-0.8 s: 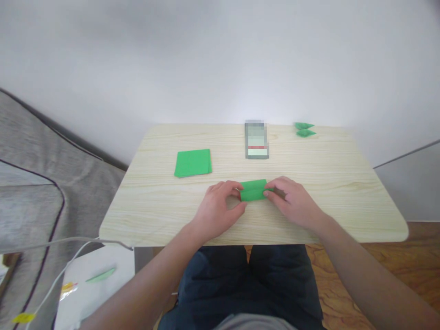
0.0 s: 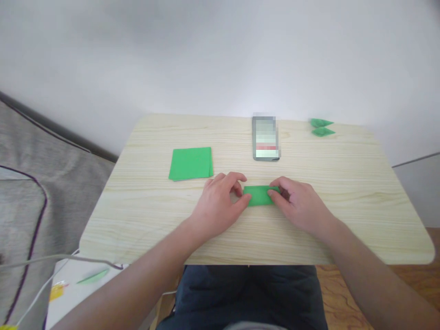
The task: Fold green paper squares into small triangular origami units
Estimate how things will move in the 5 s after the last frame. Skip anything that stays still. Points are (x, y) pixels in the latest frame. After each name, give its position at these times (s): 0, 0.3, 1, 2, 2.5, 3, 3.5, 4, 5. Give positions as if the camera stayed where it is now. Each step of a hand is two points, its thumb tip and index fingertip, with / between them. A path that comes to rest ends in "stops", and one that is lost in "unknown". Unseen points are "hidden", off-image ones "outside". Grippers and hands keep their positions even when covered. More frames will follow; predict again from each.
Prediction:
green paper sheet: (260, 195) (261, 195) (263, 192) (267, 176) (272, 171) (271, 175) (271, 177) (270, 181) (269, 181)
left hand: (246, 196)/(247, 182) (251, 198)/(247, 187) (255, 203)/(248, 200) (253, 182)/(247, 178) (257, 169)/(248, 162) (255, 174)/(253, 172) stops
right hand: (272, 192)/(271, 193) (272, 192)/(271, 192) (275, 189)/(273, 188) (267, 175)/(271, 177) (270, 171)/(279, 170) (267, 168)/(270, 168) (268, 168)/(271, 169) (265, 175)/(269, 174) (266, 175)/(269, 173)

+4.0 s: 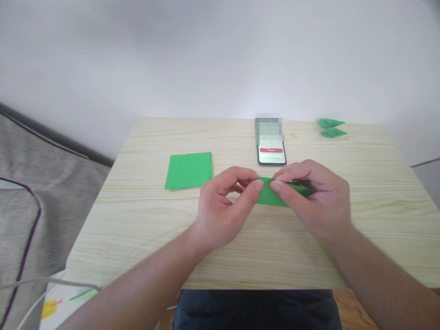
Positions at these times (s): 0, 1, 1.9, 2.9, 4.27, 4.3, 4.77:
green paper sheet: (280, 192) (279, 193) (277, 190) (271, 181) (268, 196) (267, 196) (265, 187)
left hand: (262, 185)/(260, 182) (262, 185)/(258, 182) (258, 184)/(255, 179) (251, 177)/(246, 172) (260, 183)/(258, 179) (260, 183)/(257, 178) (262, 180)/(255, 179)
right hand: (274, 184)/(279, 184) (275, 185)/(279, 182) (275, 184)/(280, 168) (283, 176)/(284, 175) (266, 191)/(264, 194) (267, 191)/(264, 195) (269, 186)/(266, 189)

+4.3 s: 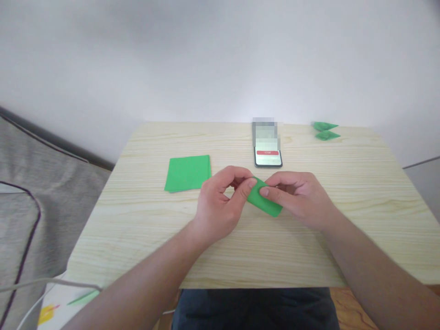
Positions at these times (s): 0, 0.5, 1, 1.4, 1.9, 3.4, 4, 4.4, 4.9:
green paper sheet: (263, 197) (261, 188) (259, 199) (260, 192) (261, 183) (259, 172) (268, 177) (271, 174) (274, 189)
left hand: (256, 184)/(254, 180) (257, 181)/(251, 181) (262, 184)/(251, 191) (261, 180)/(248, 193) (262, 179)/(247, 199) (250, 168)/(246, 195) (262, 181)/(251, 197) (262, 182)/(250, 197) (264, 191)/(257, 203)
right hand: (262, 192)/(261, 195) (264, 187)/(262, 190) (258, 197)/(254, 197) (258, 190)/(255, 194) (262, 182)/(261, 191) (263, 182)/(260, 195) (276, 170)/(271, 185) (281, 166)/(276, 184) (277, 169)/(276, 174)

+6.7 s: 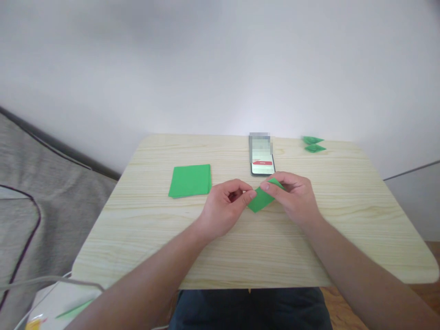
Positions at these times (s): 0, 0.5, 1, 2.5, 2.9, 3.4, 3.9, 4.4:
green paper sheet: (265, 194) (268, 180) (262, 179) (259, 186) stops
left hand: (258, 193)/(254, 197) (251, 186)/(247, 191) (249, 185)/(245, 172) (249, 187)/(248, 187) (251, 189)/(249, 192) stops
right hand: (263, 186)/(264, 189) (268, 183)/(269, 175) (264, 185)/(260, 180) (261, 188)/(259, 190) (261, 189)/(261, 190) (260, 190)/(265, 189) (262, 185)/(264, 194) (261, 187)/(264, 196)

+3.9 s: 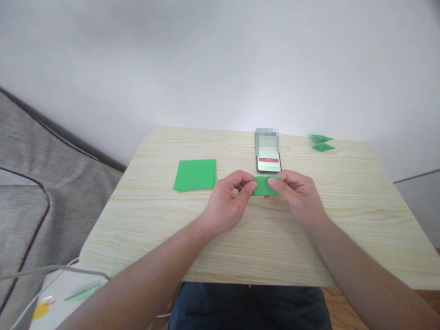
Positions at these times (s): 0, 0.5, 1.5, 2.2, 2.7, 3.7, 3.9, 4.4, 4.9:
green paper sheet: (265, 186) (264, 186) (263, 194) (262, 194) (262, 189) (263, 185) stops
left hand: (257, 184)/(256, 188) (258, 184)/(255, 188) (257, 184)/(256, 191) (260, 184)/(256, 190) (261, 184)/(257, 191) (258, 182)/(251, 192) (259, 182)/(253, 193) (257, 182)/(253, 189) (264, 192)/(254, 199)
right hand: (269, 181)/(270, 191) (268, 183)/(271, 193) (266, 187)/(267, 189) (268, 186)/(270, 193) (270, 183)/(269, 190) (271, 178)/(270, 188) (271, 177)/(270, 188) (263, 189)/(262, 192) (268, 183)/(268, 177)

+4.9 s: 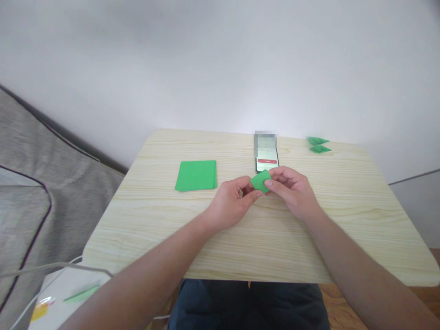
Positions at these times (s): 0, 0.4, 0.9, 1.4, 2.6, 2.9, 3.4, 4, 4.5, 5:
green paper sheet: (261, 182) (260, 180) (261, 179) (258, 190) (263, 219) stops
left hand: (262, 191)/(253, 199) (259, 189)/(252, 196) (259, 190)/(254, 195) (250, 188)/(259, 184) (254, 235)/(267, 233) (254, 236)/(267, 234) (254, 240)/(266, 236) (256, 240)/(270, 234) stops
right hand: (267, 183)/(267, 177) (267, 186)/(268, 175) (266, 187)/(266, 180) (268, 197)/(261, 198) (283, 233)/(276, 232) (278, 228)/(274, 225) (274, 222)/(275, 221) stops

